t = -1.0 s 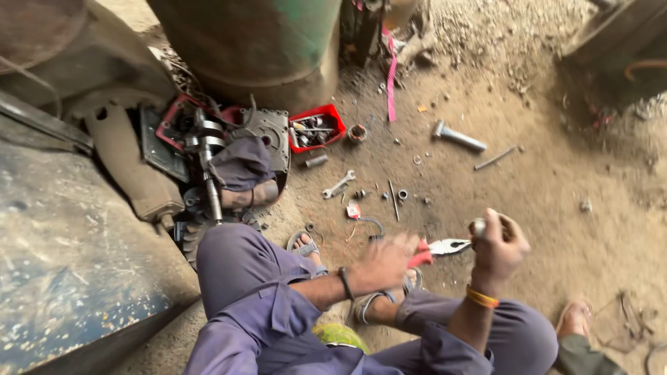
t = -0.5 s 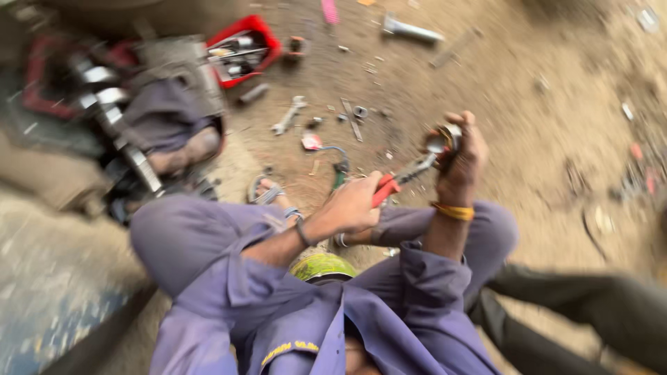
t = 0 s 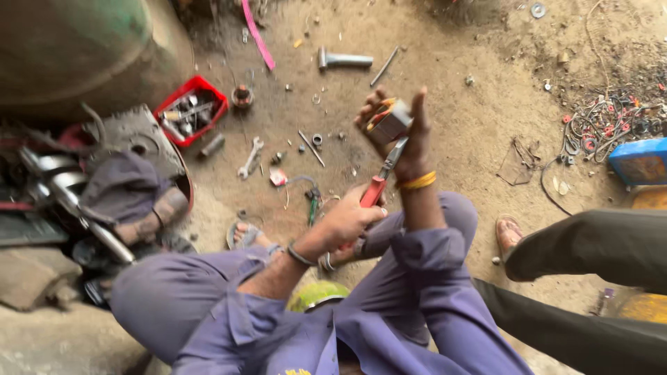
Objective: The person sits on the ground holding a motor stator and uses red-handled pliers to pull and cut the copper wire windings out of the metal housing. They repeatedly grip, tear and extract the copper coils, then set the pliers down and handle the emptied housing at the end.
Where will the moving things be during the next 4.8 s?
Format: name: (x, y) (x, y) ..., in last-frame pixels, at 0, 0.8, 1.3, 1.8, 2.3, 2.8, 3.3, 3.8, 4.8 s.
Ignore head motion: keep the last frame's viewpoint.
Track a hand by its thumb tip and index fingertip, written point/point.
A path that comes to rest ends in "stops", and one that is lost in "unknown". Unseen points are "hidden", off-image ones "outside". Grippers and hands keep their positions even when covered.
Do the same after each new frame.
red-handled pliers: (381, 177) (349, 173) (376, 194) (250, 162) (308, 219) (360, 195) (350, 193) (354, 225) hidden
motor stator with copper windings: (388, 121) (365, 141) (391, 130) (459, 124) (435, 131) (397, 142) (384, 138) (482, 119) (315, 197)
left hand: (385, 216)/(382, 204) (347, 201)/(344, 181) (368, 232)/(368, 211) (272, 203)/(267, 184) (305, 236)/(300, 241) (362, 223)/(357, 188) (357, 210)/(356, 199) (354, 248)/(357, 227) (286, 208)/(272, 207)
right hand: (424, 92)/(379, 89) (384, 111)/(361, 120) (409, 105)/(407, 98) (483, 99)/(466, 98) (449, 116)/(438, 106) (410, 136)/(402, 132) (392, 121)/(383, 120) (501, 90)/(495, 89) (293, 168)/(293, 182)

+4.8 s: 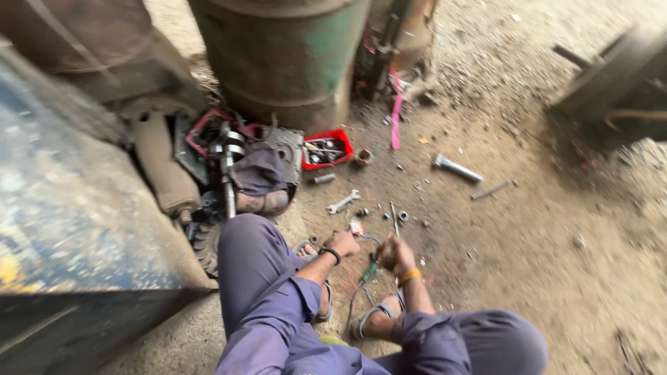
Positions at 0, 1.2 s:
motor stator with copper windings: (384, 253) (415, 187)
left hand: (359, 244)/(347, 239) (359, 281)/(364, 256)
right hand: (386, 212)/(380, 222) (410, 278)/(411, 249)

